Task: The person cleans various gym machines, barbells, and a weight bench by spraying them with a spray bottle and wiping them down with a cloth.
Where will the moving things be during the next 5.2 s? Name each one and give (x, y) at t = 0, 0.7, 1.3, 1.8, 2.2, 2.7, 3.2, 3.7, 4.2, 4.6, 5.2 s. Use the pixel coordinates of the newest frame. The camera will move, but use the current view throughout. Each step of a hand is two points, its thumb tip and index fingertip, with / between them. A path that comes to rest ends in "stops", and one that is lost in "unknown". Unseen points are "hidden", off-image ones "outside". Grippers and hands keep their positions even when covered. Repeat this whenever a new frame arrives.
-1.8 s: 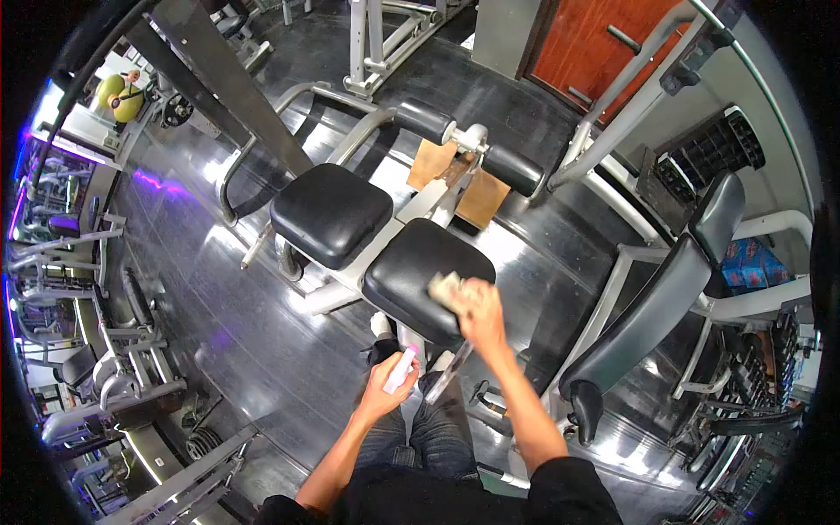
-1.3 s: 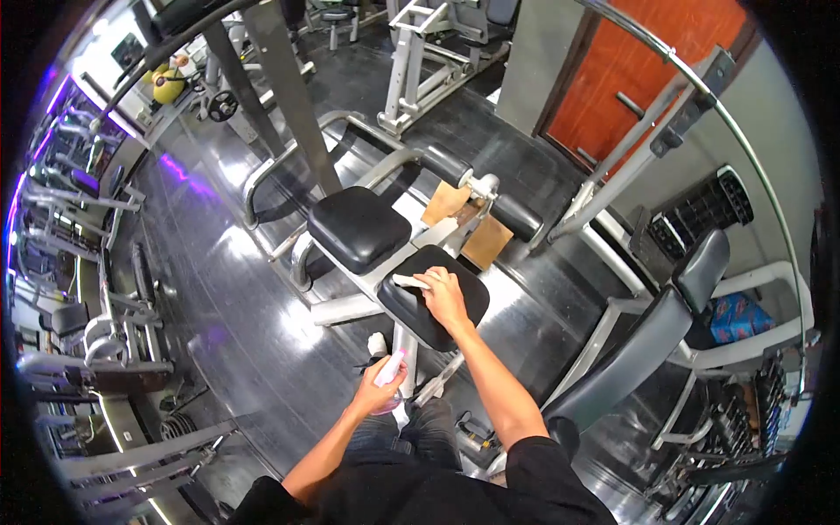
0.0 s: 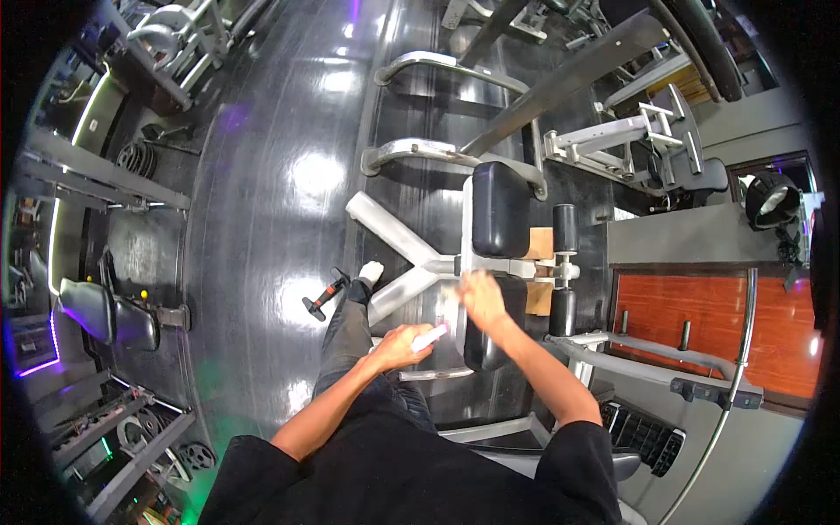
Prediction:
spray bottle with white and pink nozzle: (427, 339) (427, 348) (414, 348) (398, 324) (388, 311) (381, 322) (388, 344) (404, 375) (377, 374) (368, 371) (352, 385)
beige cleaning cloth: (450, 299) (454, 332) (430, 361) (448, 236) (456, 203) (459, 277) (436, 357) (447, 364) (427, 358) (460, 368) (479, 370)
left hand: (430, 347)/(432, 340) (431, 356)/(433, 350) (423, 358)/(425, 350) (405, 330)/(407, 322) (395, 315)/(396, 306) (391, 327)/(392, 320) (400, 355)/(403, 347) (415, 387)/(419, 380) (388, 383)/(392, 377) (377, 381)/(381, 375) (359, 393)/(363, 388)
right hand: (463, 299)/(460, 294) (459, 343)/(454, 336) (432, 358)/(434, 356) (455, 228)/(457, 226) (461, 209)/(461, 202) (453, 296)/(464, 281) (443, 365)/(449, 362) (434, 373)/(438, 364) (424, 369)/(426, 361) (458, 371)/(467, 364) (481, 372)/(489, 367)

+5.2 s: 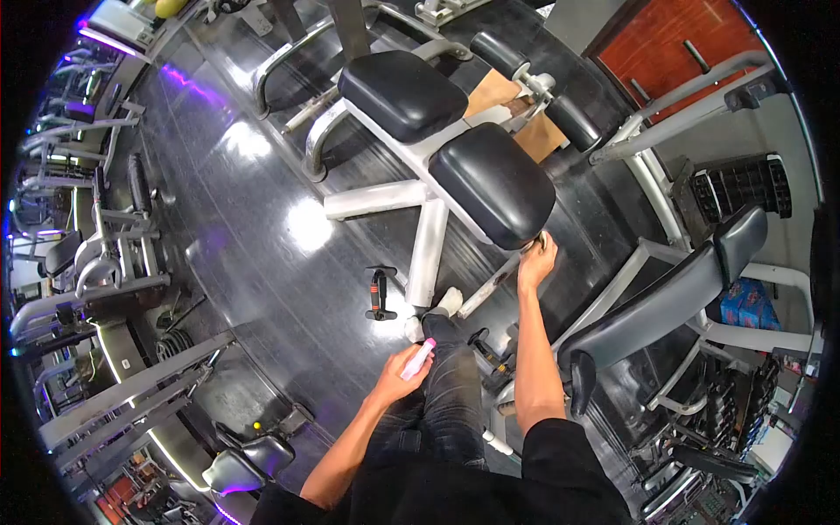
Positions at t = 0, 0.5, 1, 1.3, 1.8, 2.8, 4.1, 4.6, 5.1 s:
spray bottle with white and pink nozzle: (416, 361) (398, 371) (392, 375) (399, 372) (399, 372) (473, 277) (551, 157) (517, 140) (517, 141)
beige cleaning cloth: (535, 243) (560, 246) (523, 253) (485, 284) (435, 358) (547, 181) (556, 175) (577, 148) (530, 115)
left hand: (429, 363)/(430, 354) (412, 373)/(412, 367) (406, 375)/(405, 369) (413, 373)/(412, 366) (416, 375)/(415, 368) (495, 269)/(489, 262) (554, 140)/(543, 138) (508, 126)/(507, 131) (507, 128)/(509, 135)
right hand: (539, 243)/(542, 232) (569, 241)/(567, 232) (531, 236)/(521, 238) (492, 288)/(482, 282) (441, 342)/(431, 350) (552, 196)/(546, 177) (561, 172)/(557, 172) (582, 142)/(576, 143) (534, 110)/(531, 114)

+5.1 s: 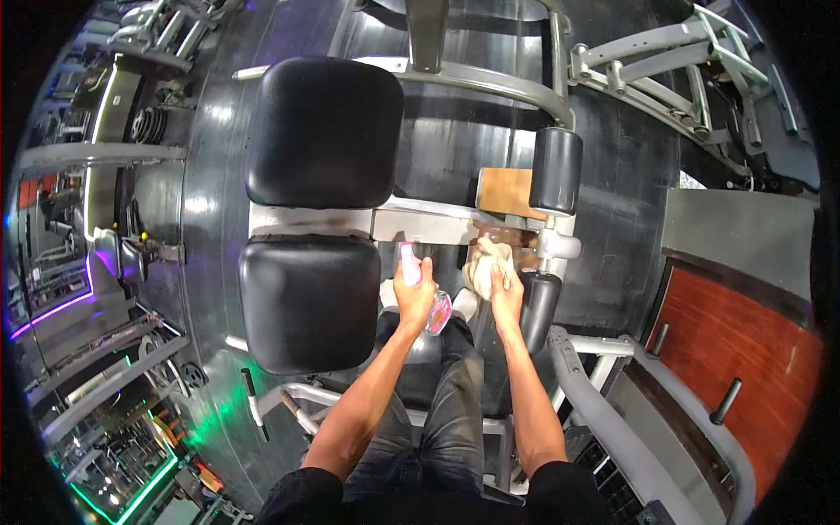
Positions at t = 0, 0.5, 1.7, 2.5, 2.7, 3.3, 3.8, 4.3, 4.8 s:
spray bottle with white and pink nozzle: (419, 281) (385, 353) (372, 369) (334, 379) (330, 378) stops
beige cleaning cloth: (487, 266) (391, 215) (475, 221) (235, 223) (257, 228) (266, 221) (346, 228) (419, 239) (403, 221)
left hand: (428, 259)/(423, 266) (408, 346)/(404, 341) (396, 374)/(392, 370) (357, 381)/(354, 376) (351, 381)/(349, 375) (353, 376)/(351, 372) stops
right hand: (494, 268)/(494, 265) (390, 239)/(384, 226) (474, 243)/(484, 216) (281, 228)/(245, 216) (292, 234)/(266, 227) (297, 236)/(297, 231) (355, 223)/(371, 238) (433, 235)/(440, 249) (410, 253)/(400, 225)

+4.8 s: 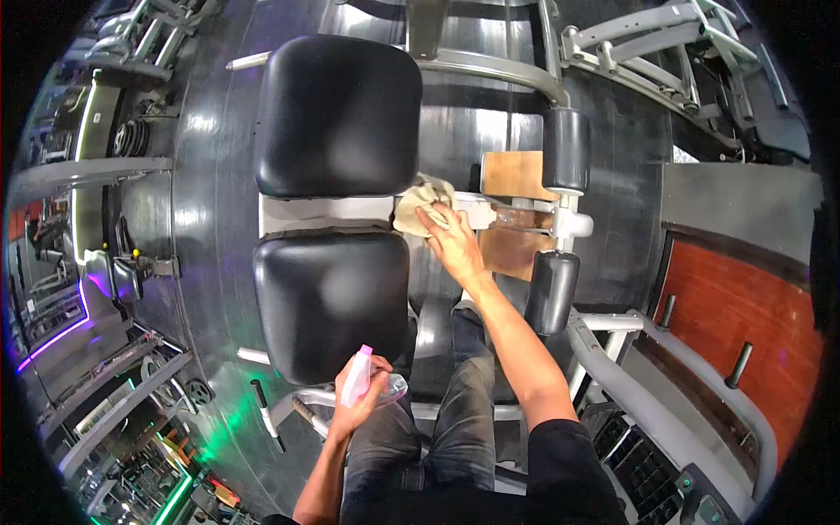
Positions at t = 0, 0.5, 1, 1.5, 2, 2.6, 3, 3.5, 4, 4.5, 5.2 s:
spray bottle with white and pink nozzle: (362, 378) (428, 371) (466, 351) (475, 345) (483, 339) (484, 336) (483, 332) (468, 338) (467, 340) (472, 347) (456, 350)
beige cleaning cloth: (423, 207) (570, 264) (578, 270) (569, 313) (597, 277) (574, 318) (551, 256) (560, 262) (586, 294) (604, 268) (582, 335)
left hand: (386, 376)/(383, 369) (452, 373)/(451, 367) (485, 356)/(484, 350) (492, 351)/(491, 343) (496, 345)/(497, 338) (500, 343)/(499, 335) (498, 338)/(498, 330) (484, 345)/(481, 338) (482, 348)/(481, 340) (486, 355)/(484, 347) (470, 357)/(469, 351)
right hand: (432, 241)/(420, 212) (571, 294)/(571, 272) (571, 273)/(585, 266) (551, 343)/(560, 314) (584, 292)/(595, 270) (570, 344)/(575, 316) (548, 295)/(545, 277) (566, 293)/(558, 272) (580, 327)/(571, 302) (585, 302)/(585, 272) (583, 340)/(591, 321)

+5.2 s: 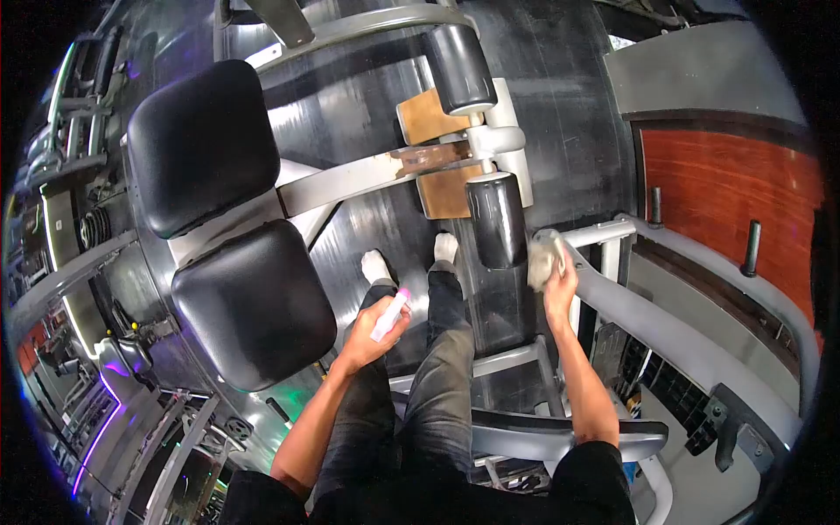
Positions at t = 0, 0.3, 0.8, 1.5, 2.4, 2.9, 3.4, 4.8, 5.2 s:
beige cleaning cloth: (545, 259) (484, 189) (502, 266) (472, 230) (542, 213) (502, 232) (463, 170) (453, 192) (480, 233)
left hand: (407, 320)/(405, 313) (409, 318)/(406, 311) (407, 321)/(403, 313) (404, 319)/(402, 310) (401, 316)/(398, 309) (412, 319)/(409, 309) (410, 315)/(408, 309) (393, 311)/(391, 302) (393, 311)/(390, 301)
right hand: (548, 263)/(550, 240) (480, 218)/(467, 202) (528, 278)/(518, 268) (484, 255)/(477, 240) (546, 227)/(545, 210) (527, 252)/(504, 235) (496, 191)/(475, 176) (470, 212)/(454, 198) (482, 260)/(479, 245)

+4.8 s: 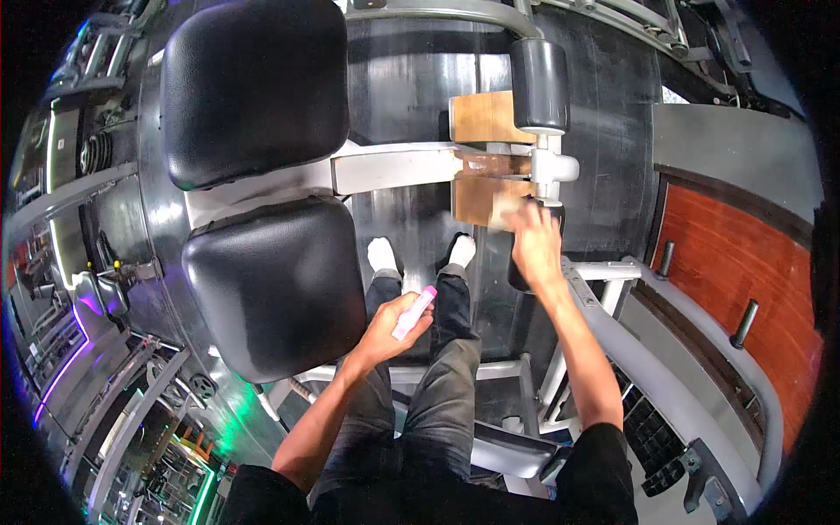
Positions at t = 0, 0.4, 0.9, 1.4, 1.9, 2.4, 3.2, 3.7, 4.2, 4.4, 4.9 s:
spray bottle with white and pink nozzle: (413, 314) (414, 312) (426, 317) (431, 314) (463, 269) (503, 243) (456, 238) (432, 238) (447, 234) (465, 221) (520, 201)
beige cleaning cloth: (511, 210) (516, 252) (522, 197) (525, 284) (572, 177) (537, 148) (489, 165) (472, 164) (481, 170) (527, 180) (565, 147)
left hand: (430, 320)/(429, 310) (430, 320)/(428, 309) (445, 323)/(443, 315) (449, 321)/(447, 311) (481, 276)/(478, 266) (520, 250)/(517, 245) (479, 239)/(474, 231) (454, 237)/(449, 230) (469, 234)/(465, 224) (486, 226)/(484, 218) (538, 208)/(535, 202)
right hand: (522, 235)/(510, 217) (512, 279)/(512, 264) (541, 236)/(522, 218) (536, 313)/(521, 302) (585, 199)/(584, 179) (549, 175)/(540, 154) (505, 191)/(489, 172) (475, 195)/(469, 168) (495, 209)/(484, 180) (561, 206)/(551, 175) (570, 153)/(568, 141)

